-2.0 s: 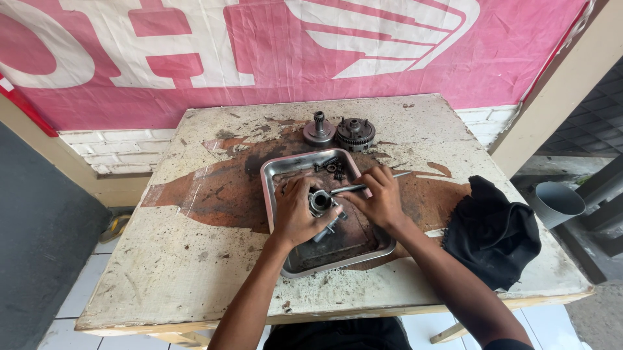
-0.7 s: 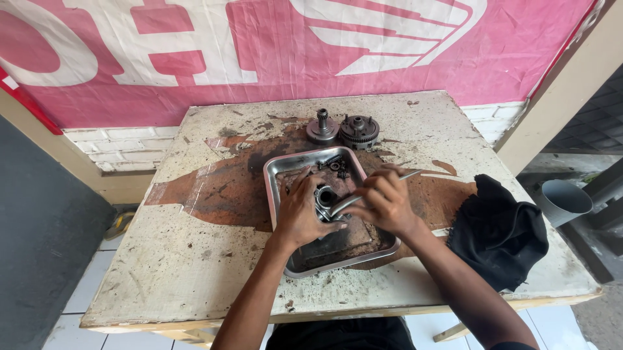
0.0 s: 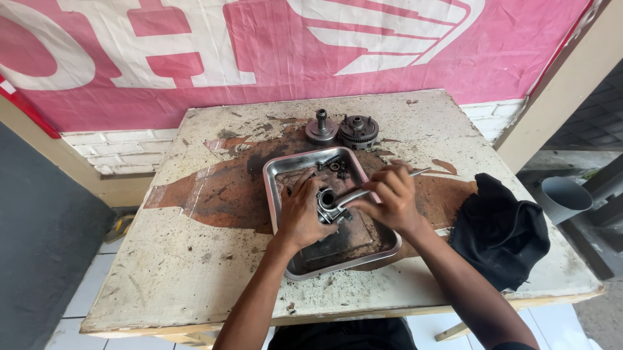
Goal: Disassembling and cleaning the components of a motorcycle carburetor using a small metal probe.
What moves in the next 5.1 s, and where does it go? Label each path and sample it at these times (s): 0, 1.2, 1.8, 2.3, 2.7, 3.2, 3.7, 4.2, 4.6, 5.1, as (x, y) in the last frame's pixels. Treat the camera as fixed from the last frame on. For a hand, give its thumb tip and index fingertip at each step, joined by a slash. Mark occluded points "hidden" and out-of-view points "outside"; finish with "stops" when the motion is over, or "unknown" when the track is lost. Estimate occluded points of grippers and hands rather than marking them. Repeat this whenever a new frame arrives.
bent metal probe: (379, 187) (360, 205) (371, 193) (374, 189) (371, 193) (371, 190) (371, 193) (361, 202) stops
right hand: (347, 202)/(364, 188) (328, 227)/(342, 212) (340, 211)/(356, 198) (346, 205)/(362, 192) (340, 210)/(356, 197) (342, 210)/(356, 194) (341, 211)/(355, 200) (331, 222)/(346, 208) (335, 216)/(351, 202) (332, 223)/(346, 208)

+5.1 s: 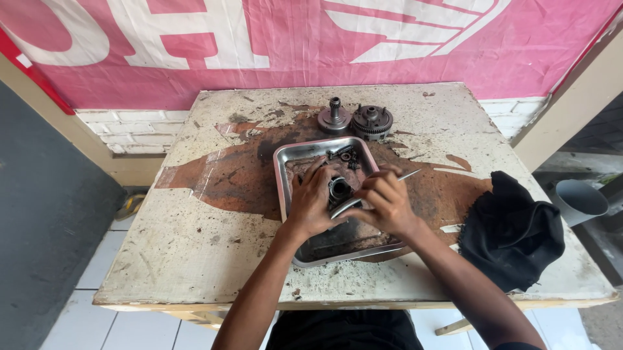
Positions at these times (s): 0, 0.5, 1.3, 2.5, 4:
bent metal probe: (373, 191) (383, 179) (383, 185) (380, 185) (379, 189)
right hand: (340, 211)/(355, 197) (352, 196)/(367, 183) (351, 202)/(365, 190) stops

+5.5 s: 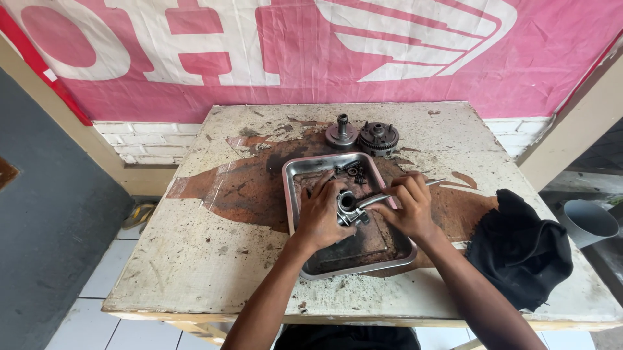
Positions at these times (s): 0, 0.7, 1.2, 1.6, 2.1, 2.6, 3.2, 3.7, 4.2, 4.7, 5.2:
bent metal probe: (397, 192) (390, 195) (394, 191) (389, 198) (394, 195) (398, 194) (394, 197) (396, 194) (390, 196) (386, 205) (387, 202)
right hand: (368, 204)/(385, 192) (362, 207)/(376, 196) (365, 203)/(378, 191) (360, 214)/(373, 201) (364, 207)/(379, 195) (367, 204)/(382, 193) (364, 208)/(379, 196) (365, 205)/(381, 193) (360, 213)/(375, 201) stops

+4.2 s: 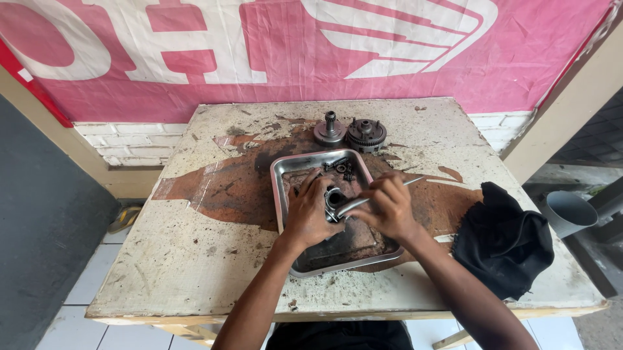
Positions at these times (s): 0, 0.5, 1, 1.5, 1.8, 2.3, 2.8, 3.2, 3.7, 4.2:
left hand: (341, 220)/(332, 186) (344, 219)/(333, 184) (341, 222)/(332, 187) (343, 222)/(334, 187) (343, 223)/(333, 186) (356, 223)/(340, 182) (345, 203)/(348, 195) stops
right hand: (347, 210)/(362, 197) (342, 215)/(356, 202) (343, 213)/(359, 201) (345, 215)/(360, 203) (354, 202)/(369, 191) (347, 208)/(361, 197) (354, 196)/(357, 187) (469, 267)/(483, 221) (505, 269)/(517, 223) (509, 300)/(516, 275)

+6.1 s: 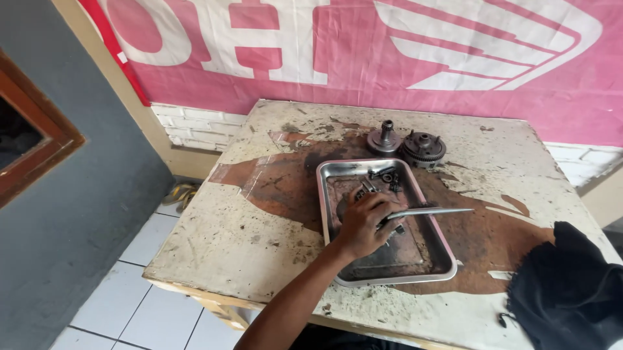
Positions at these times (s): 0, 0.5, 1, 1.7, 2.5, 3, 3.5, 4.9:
bent metal probe: (428, 211) (429, 213) (428, 210) (422, 215) (435, 206) (412, 220) (412, 217) (451, 198)
left hand: (402, 218)/(400, 210) (403, 219)/(403, 213) (404, 217)/(407, 208) (399, 219)/(397, 200) (398, 231)/(387, 202) (389, 230)/(386, 199) stops

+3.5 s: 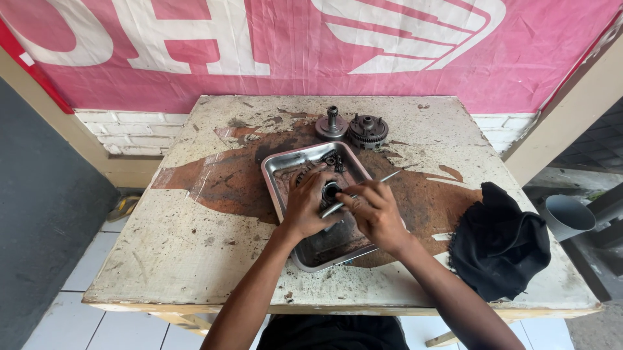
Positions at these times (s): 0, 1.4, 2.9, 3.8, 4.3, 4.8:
bent metal probe: (360, 192) (394, 171) (371, 188) (380, 182) stops
right hand: (344, 204)/(338, 195) (365, 182)/(369, 174) (346, 203)/(351, 193) (358, 193)/(365, 180) stops

